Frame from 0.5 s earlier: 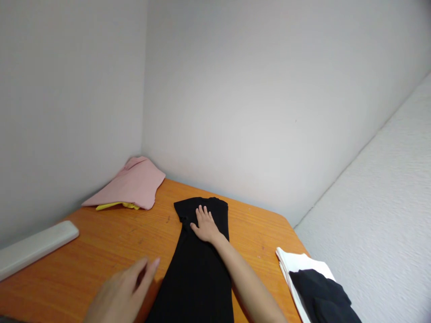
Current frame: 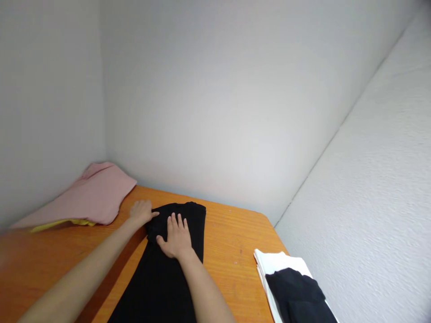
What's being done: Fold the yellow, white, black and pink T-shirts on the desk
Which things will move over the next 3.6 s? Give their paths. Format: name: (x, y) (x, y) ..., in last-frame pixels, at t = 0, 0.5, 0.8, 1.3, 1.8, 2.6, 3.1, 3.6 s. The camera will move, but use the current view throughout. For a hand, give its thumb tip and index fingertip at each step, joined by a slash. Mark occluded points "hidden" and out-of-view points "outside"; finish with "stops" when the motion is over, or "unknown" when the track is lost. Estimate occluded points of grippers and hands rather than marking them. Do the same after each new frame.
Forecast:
black T-shirt with white logo: (168, 269) (166, 270) (166, 276) (181, 269) (167, 298) outside outside outside
left hand: (157, 211)/(150, 209) (167, 205)/(161, 208) (184, 208)/(178, 212) (185, 233)/(188, 221) (177, 242)/(184, 230) outside unknown
right hand: (157, 237)/(170, 217) (158, 236)/(171, 217) (158, 245)/(170, 229) (116, 320)/(145, 260) unknown

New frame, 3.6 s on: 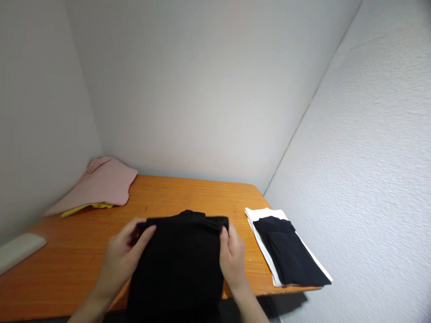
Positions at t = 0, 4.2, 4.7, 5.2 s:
black T-shirt with white logo: (179, 267) (293, 246) stops
pink T-shirt: (100, 185) (96, 184) (100, 166) (196, 245)
left hand: (152, 228)/(151, 227) (127, 197)/(123, 193) (116, 150)/(126, 155) (162, 262)/(156, 272)

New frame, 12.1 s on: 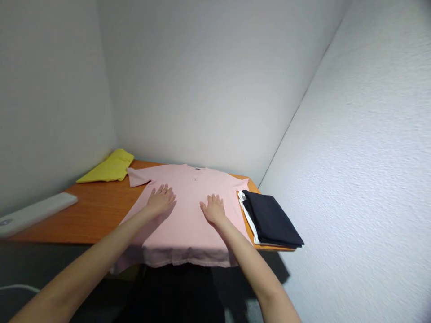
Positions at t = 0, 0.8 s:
left hand: (174, 198)/(172, 191) (145, 219)/(144, 207)
right hand: (202, 203)/(209, 196) (224, 237)/(228, 225)

